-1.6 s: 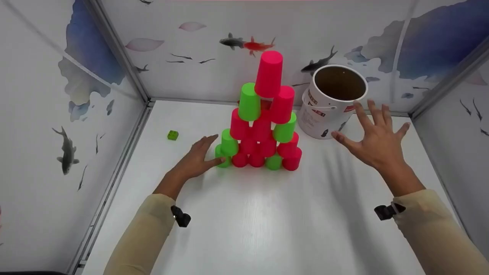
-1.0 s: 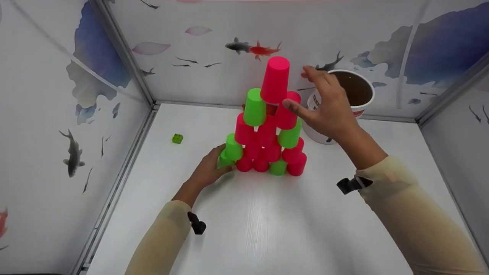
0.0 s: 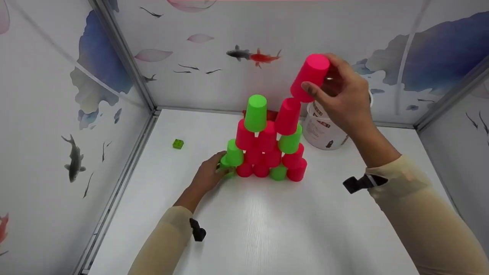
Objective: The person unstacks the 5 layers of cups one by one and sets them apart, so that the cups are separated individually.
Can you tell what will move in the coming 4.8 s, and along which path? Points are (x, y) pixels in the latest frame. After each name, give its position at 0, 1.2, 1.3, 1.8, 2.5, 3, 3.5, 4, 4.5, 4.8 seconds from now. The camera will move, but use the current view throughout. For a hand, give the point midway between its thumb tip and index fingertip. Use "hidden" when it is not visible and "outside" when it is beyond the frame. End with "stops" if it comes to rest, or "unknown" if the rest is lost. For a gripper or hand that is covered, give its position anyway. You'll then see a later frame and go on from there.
pink plastic cup: (310, 77) (335, 170) stops
pink plastic cup: (287, 116) (287, 116) (287, 116) (287, 116) (287, 116) (288, 116) (301, 110) (339, 116) (364, 140) (366, 159)
right hand: (314, 74) (340, 167) (339, 167) (339, 163) (313, 112) (291, 113) (305, 107) (343, 112) (366, 136) (369, 156)

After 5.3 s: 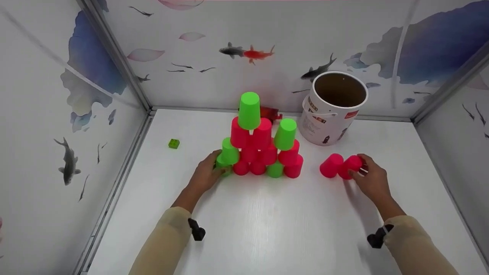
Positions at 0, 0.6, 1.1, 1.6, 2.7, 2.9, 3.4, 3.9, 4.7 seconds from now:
green plastic cup: (249, 111) (249, 111) (249, 111) (249, 111) (249, 111) (250, 110) (261, 104) (296, 100) (369, 138)
right hand: (355, 164) (355, 164) (355, 165) (357, 156) (259, 107) (253, 105) (263, 102) (300, 97) (373, 134)

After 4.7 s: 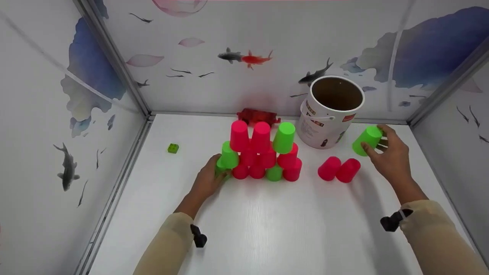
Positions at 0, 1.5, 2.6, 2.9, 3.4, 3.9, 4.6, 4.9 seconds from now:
green plastic cup: (367, 141) (368, 171) stops
green plastic cup: (283, 137) (283, 137) (283, 137) (287, 137) (309, 135) (336, 153) (334, 181) (333, 185)
right hand: (370, 137) (371, 156) (289, 132) (287, 136) (311, 133) (337, 150) (337, 178) (335, 183)

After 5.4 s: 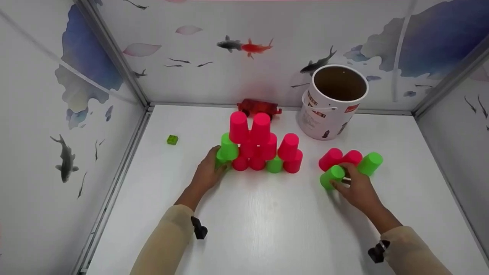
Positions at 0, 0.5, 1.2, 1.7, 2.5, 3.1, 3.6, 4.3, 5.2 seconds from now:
pink plastic cup: (261, 128) (261, 128) (261, 128) (261, 128) (261, 128) (270, 123) (299, 127) (335, 142) (358, 172)
right hand: (337, 176) (336, 177) (335, 175) (319, 149) (265, 124) (273, 123) (302, 123) (338, 139) (357, 167)

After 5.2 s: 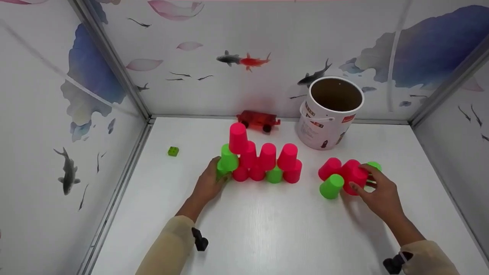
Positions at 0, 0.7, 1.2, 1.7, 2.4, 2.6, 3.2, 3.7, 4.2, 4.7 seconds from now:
pink plastic cup: (355, 181) (350, 190) (341, 190) stops
pink plastic cup: (238, 138) (238, 138) (238, 138) (238, 138) (238, 138) (239, 138) (249, 134) (283, 131) (320, 139) (350, 155)
right hand: (356, 176) (353, 186) (336, 164) (284, 143) (245, 135) (243, 134) (251, 130) (286, 128) (324, 135) (352, 151)

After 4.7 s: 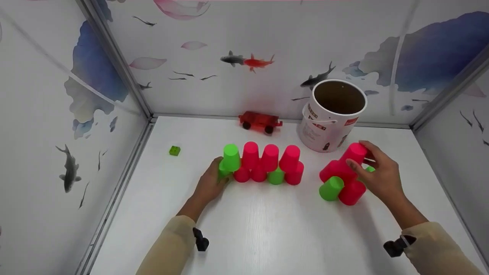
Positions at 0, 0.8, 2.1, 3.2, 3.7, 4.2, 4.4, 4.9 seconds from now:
pink plastic cup: (352, 158) (380, 181) (372, 191) stops
pink plastic cup: (290, 158) (290, 158) (290, 158) (288, 158) (308, 165) (328, 194) (331, 203) (334, 209)
right hand: (355, 154) (382, 176) (363, 175) (292, 155) (311, 162) (332, 190) (334, 200) (336, 206)

